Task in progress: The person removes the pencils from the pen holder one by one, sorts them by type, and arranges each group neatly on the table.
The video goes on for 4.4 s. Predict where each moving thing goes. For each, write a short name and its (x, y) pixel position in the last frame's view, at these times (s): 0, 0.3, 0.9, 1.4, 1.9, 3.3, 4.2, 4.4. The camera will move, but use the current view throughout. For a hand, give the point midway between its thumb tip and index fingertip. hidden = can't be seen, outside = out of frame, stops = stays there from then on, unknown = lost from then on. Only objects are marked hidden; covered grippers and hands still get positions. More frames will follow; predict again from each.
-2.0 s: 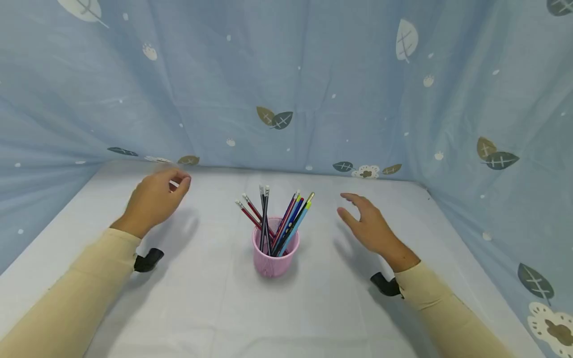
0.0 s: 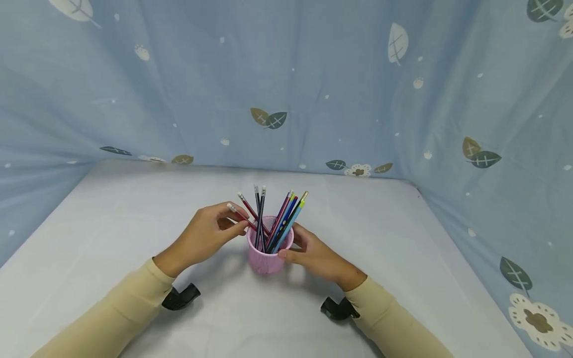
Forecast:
red striped pencil with eraser: (249, 223) (249, 223) (244, 216) (241, 210) (230, 203) (222, 212) (226, 233) (227, 235)
left hand: (244, 225) (245, 225) (239, 215) (233, 206) (218, 193) (216, 188) (224, 215) (225, 218)

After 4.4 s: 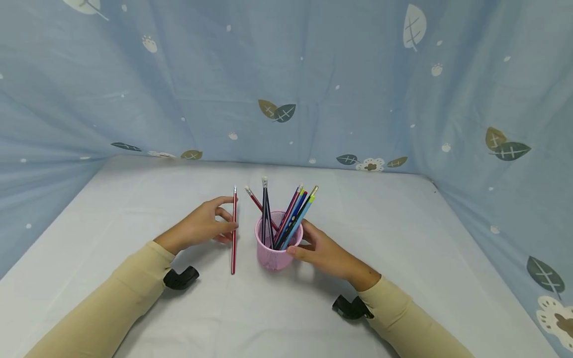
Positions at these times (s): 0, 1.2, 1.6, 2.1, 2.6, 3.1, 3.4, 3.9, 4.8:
red striped pencil with eraser: (235, 230) (226, 238) stops
dark blue striped pencil with eraser: (264, 213) (264, 213) (264, 213) (264, 213) (264, 213) (261, 215) (260, 216) (257, 215) (233, 190)
left hand: (233, 213) (229, 222) (228, 222) (238, 208) (255, 216) (259, 222) (258, 222) (254, 220) (231, 190)

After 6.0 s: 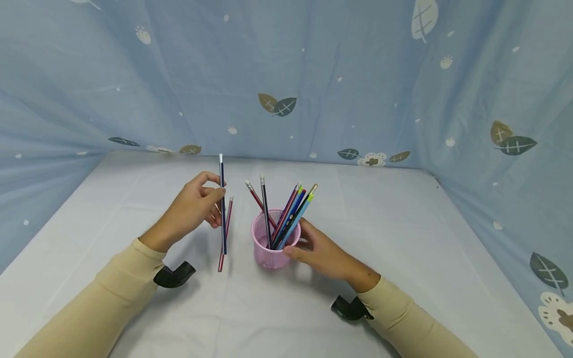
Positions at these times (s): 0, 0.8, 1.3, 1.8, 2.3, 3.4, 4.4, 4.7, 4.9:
dark blue striped pencil with eraser: (223, 204) (222, 223) (222, 227) (221, 230) (220, 233) (218, 235) (214, 260) stops
left hand: (222, 188) (224, 206) (223, 212) (223, 214) (224, 215) (222, 214) (229, 201) (235, 203) (239, 205)

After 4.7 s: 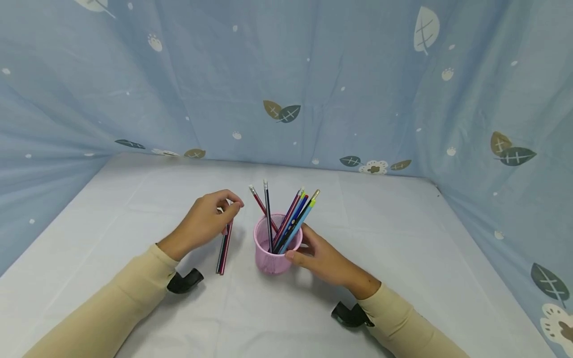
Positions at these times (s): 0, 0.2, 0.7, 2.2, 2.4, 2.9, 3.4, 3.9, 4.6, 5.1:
dark blue striped pencil with eraser: (269, 218) (269, 218) (269, 218) (264, 224) (264, 224) (262, 223) (257, 215) (253, 209) (234, 194) (226, 197)
left hand: (238, 207) (242, 209) (251, 216) (261, 225) (261, 226) (259, 225) (255, 215) (248, 205) (228, 185) (224, 178)

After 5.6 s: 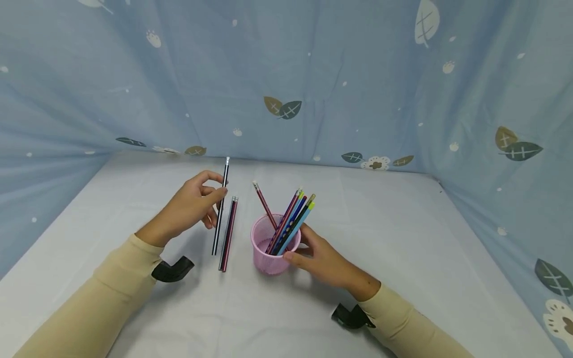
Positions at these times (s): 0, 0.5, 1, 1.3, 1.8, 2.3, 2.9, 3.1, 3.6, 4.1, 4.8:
dark blue striped pencil with eraser: (220, 207) (218, 222) (222, 230) (222, 232) (223, 233) (221, 235) (217, 244) stops
left hand: (223, 186) (222, 204) (223, 213) (223, 215) (222, 216) (224, 216) (227, 204) (233, 201) (242, 190) (256, 199) (259, 205)

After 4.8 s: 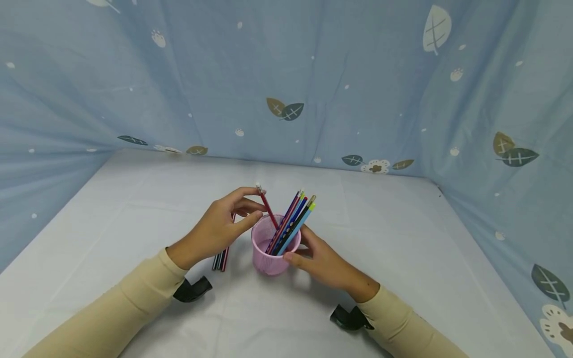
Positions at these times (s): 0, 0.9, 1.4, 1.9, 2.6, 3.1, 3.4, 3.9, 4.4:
red striped pencil with eraser: (270, 214) (268, 218) (267, 218) (265, 216) (255, 205) (236, 187) (225, 182) (219, 185) (222, 203)
left hand: (261, 205) (261, 214) (260, 214) (256, 209) (242, 193) (218, 174) (207, 162) (202, 162) (218, 175)

